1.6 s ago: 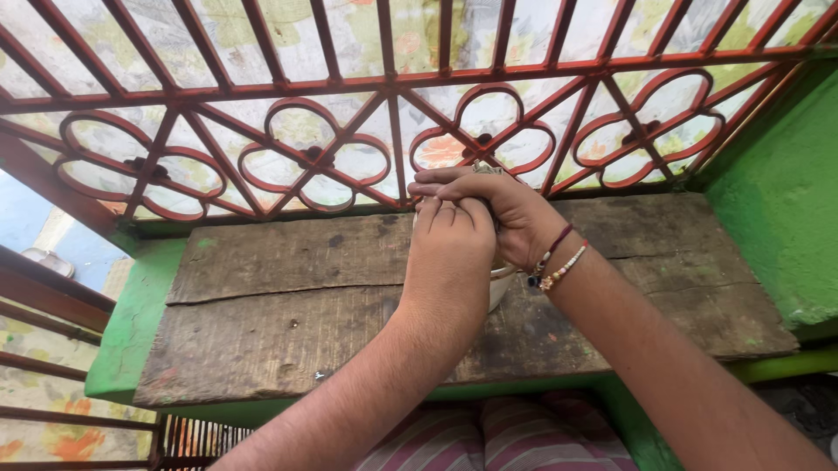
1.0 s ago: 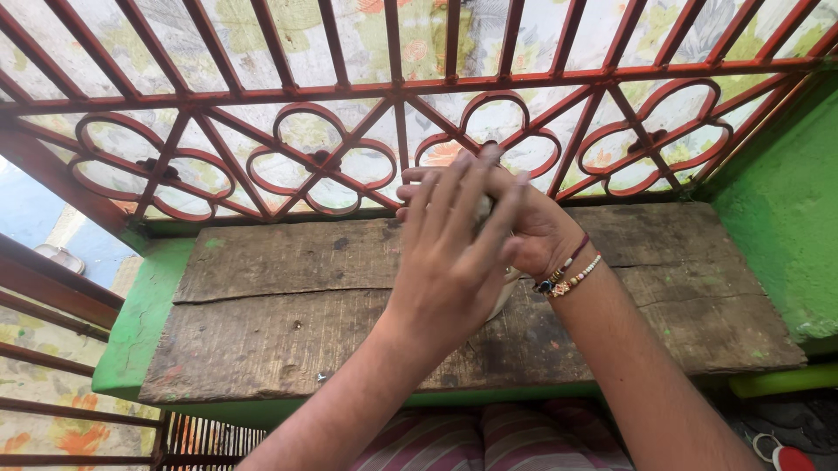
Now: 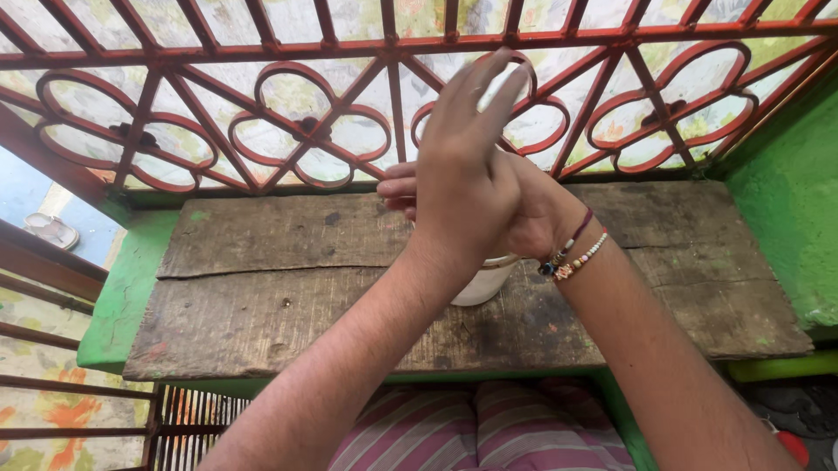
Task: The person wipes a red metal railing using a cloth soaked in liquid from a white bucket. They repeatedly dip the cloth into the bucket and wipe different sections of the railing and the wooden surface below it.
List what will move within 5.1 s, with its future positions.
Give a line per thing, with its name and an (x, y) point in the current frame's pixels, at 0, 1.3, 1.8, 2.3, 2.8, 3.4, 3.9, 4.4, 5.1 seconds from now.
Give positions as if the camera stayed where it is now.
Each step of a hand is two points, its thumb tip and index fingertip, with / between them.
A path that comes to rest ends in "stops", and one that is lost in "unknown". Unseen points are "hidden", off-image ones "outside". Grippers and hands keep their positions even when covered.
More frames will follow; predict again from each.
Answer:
grey cloth rag: hidden hidden hidden hidden (495, 179) (495, 178) (490, 177) (502, 187) (510, 235)
left hand: (482, 146)/(522, 63) (461, 140)/(483, 119) (465, 134)/(481, 121) (467, 139)/(476, 112) (467, 145)/(499, 113) (475, 145)/(508, 127) (469, 146)/(501, 128) (461, 146)/(470, 127) (457, 216)/(455, 150)
right hand: (457, 128)/(394, 173) (466, 145)/(440, 161) (470, 142)/(441, 154) (472, 142)/(442, 161) (476, 143)/(455, 162) (482, 143)/(467, 175) (474, 145)/(466, 170) (487, 159)/(471, 158) (511, 234)/(518, 197)

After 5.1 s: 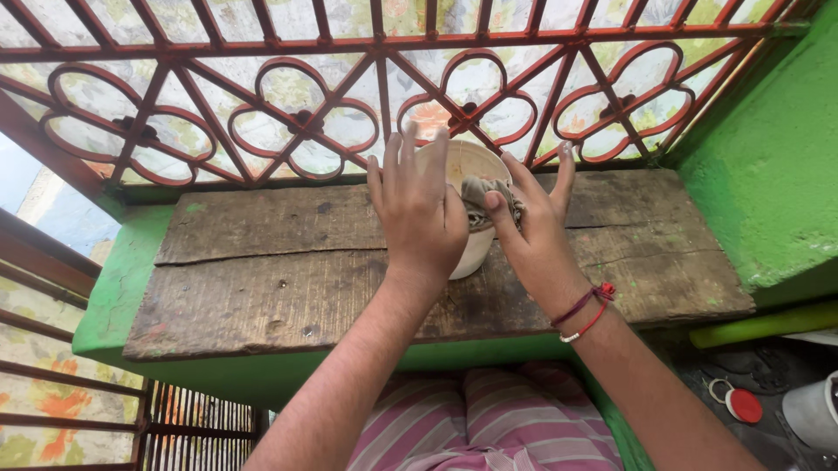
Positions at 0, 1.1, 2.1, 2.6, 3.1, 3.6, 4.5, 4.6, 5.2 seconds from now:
white plastic bucket: (466, 190) (466, 190) (360, 204) (268, 205) stops
grey cloth rag: (487, 204) (566, 216) (557, 218) (554, 218) (524, 242) (513, 270) (503, 271) (507, 267) (512, 263)
left hand: (441, 187)/(438, 128) (502, 302)/(523, 257) (451, 245)/(427, 208) (375, 238)/(346, 208) (463, 264)/(457, 225) (511, 290)/(498, 230) (501, 286)/(478, 240) (502, 294)/(480, 242) (503, 288)/(500, 233)
right hand: (488, 201)/(493, 173) (584, 220)/(548, 220) (576, 219)/(543, 218) (575, 220)/(543, 219) (543, 234)/(521, 239) (526, 248)/(500, 259) (524, 249)/(496, 254) (534, 245)/(501, 249) (541, 240)/(491, 248)

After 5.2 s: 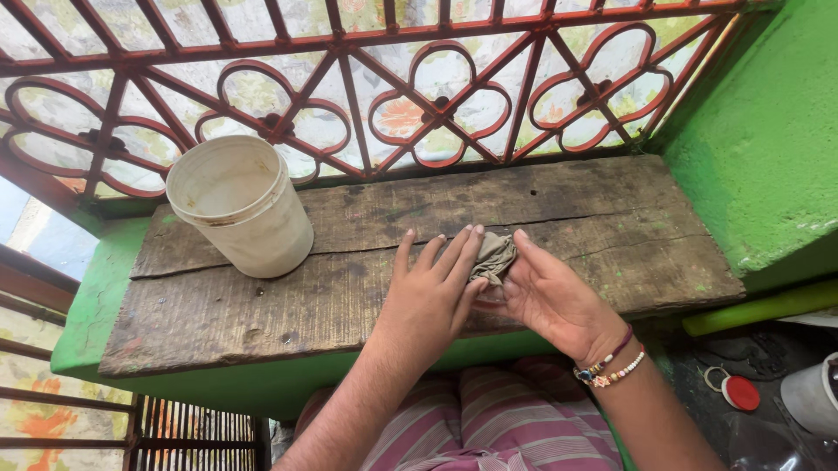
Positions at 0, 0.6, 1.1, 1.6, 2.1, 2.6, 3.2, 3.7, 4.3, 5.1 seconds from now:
white plastic bucket: (241, 207) (241, 207) (241, 207) (241, 207) (241, 207) (241, 207) (241, 207) (241, 207) (249, 208) (381, 182)
grey cloth rag: (491, 258) (488, 268) (482, 272) (468, 265) (458, 255) (493, 267) (484, 260) (488, 258) (482, 235) (471, 243)
left hand: (483, 283)/(476, 227) (483, 285)/(479, 250) (460, 266)/(459, 251) (427, 242)/(459, 256) (408, 243)/(437, 250) (486, 290)/(478, 241) (468, 285)/(471, 232) (468, 292)/(462, 246) (246, 273)/(225, 220) (355, 244)/(338, 199)
right hand: (520, 233)/(471, 244) (501, 259)/(477, 266) (484, 273)/(459, 265) (486, 275)/(462, 254) (498, 262)/(475, 252) (499, 261)/(479, 249) (509, 252)/(483, 254) (492, 260)/(475, 252) (486, 235)/(487, 217) (472, 251)/(473, 224)

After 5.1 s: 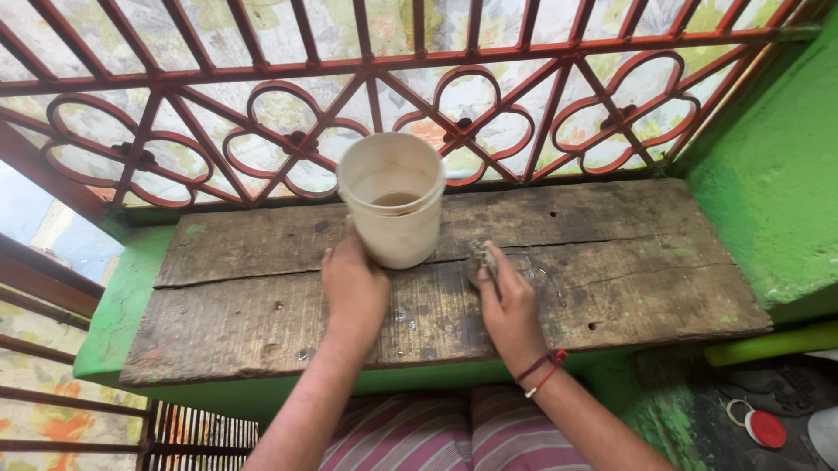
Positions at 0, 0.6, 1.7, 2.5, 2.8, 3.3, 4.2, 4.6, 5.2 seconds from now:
white plastic bucket: (393, 200) (484, 193) (484, 197) (508, 186) stops
grey cloth rag: (481, 264) (471, 271) (413, 223) (412, 221) (411, 230) (307, 217) (261, 192) (265, 194) (266, 198)
left hand: (364, 260)/(349, 215) (416, 261)/(420, 218) (352, 254)/(309, 227) (410, 277)/(403, 228) (404, 259)/(393, 216) (315, 230)/(290, 205) (271, 210)/(250, 196) (271, 213)/(250, 187) (269, 217)/(254, 193)
right hand: (481, 273)/(483, 245) (472, 282)/(474, 254) (411, 232)/(413, 212) (418, 228)/(414, 221) (412, 233)/(412, 236) (412, 232)/(405, 231) (389, 221)/(396, 179) (391, 231)/(398, 183) (389, 235)/(392, 187)

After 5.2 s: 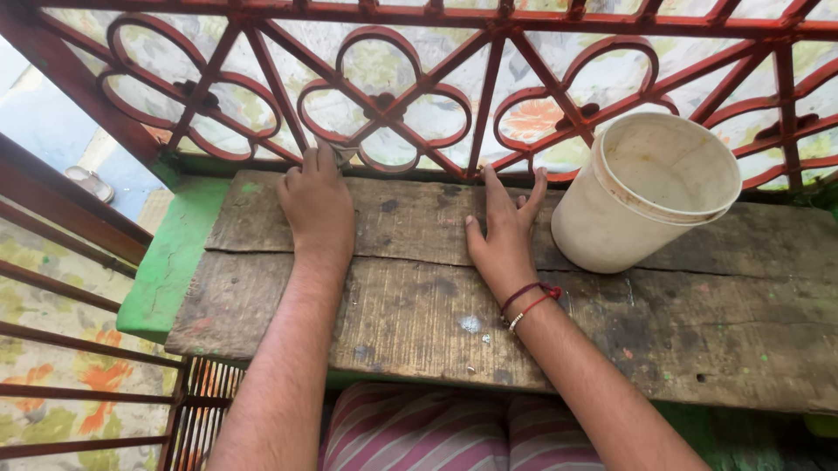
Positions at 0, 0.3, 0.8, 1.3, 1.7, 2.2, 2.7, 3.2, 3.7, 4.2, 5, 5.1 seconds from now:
grey cloth rag: (335, 157) (345, 159) (343, 161) (334, 160) (342, 158) (333, 164) (331, 157) (300, 142) (266, 16) (259, 23) (349, 10) outside
left hand: (336, 180)/(323, 150) (339, 182)/(325, 142) (339, 184)/(325, 145) (347, 176)/(326, 155) (350, 182)/(323, 157) (345, 182)/(317, 161) (340, 179)/(314, 152) (316, 149)/(298, 145) (280, 32)/(267, 45) (271, 38)/(262, 45) (345, 45)/(329, 35) (283, 37)/(268, 15)
right hand: (470, 221)/(484, 167) (470, 221)/(484, 167) (470, 219)/(484, 167) (471, 220)/(486, 166) (471, 219)/(487, 165) (470, 220)/(485, 167) (472, 219)/(486, 166) (482, 214)/(490, 172) (481, 218)/(490, 179) (482, 218)/(491, 180) (510, 190)/(499, 178) (517, 189)/(505, 175)

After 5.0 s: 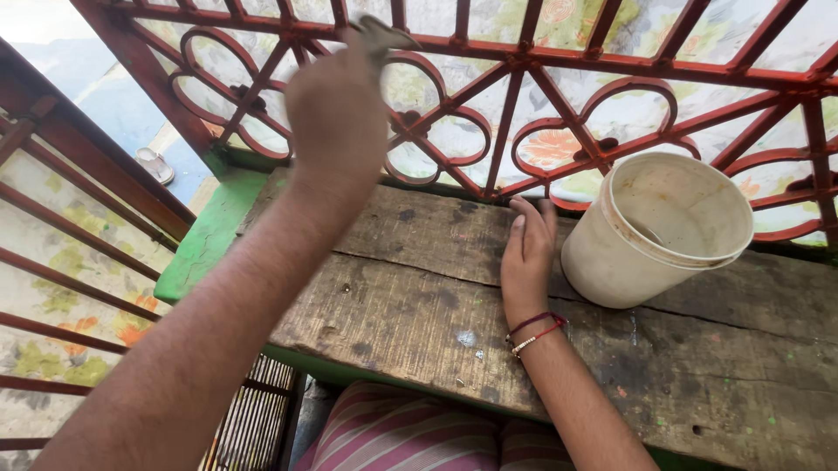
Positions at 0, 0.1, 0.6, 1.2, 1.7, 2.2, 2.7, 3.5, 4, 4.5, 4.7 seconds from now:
grey cloth rag: (380, 38) (324, 21) (351, 36) (385, 55) (342, 33) (416, 42) (412, 42) (531, 66) (533, 80) (526, 66) (526, 76)
left hand: (373, 69)/(360, 59) (319, 58)/(308, 39) (329, 58)/(340, 42) (376, 91)/(363, 52) (349, 69)/(333, 51) (412, 72)/(404, 59) (403, 84)/(400, 48) (487, 120)/(501, 61) (495, 127)/(498, 76) (486, 104)/(494, 55) (488, 105)/(496, 60)

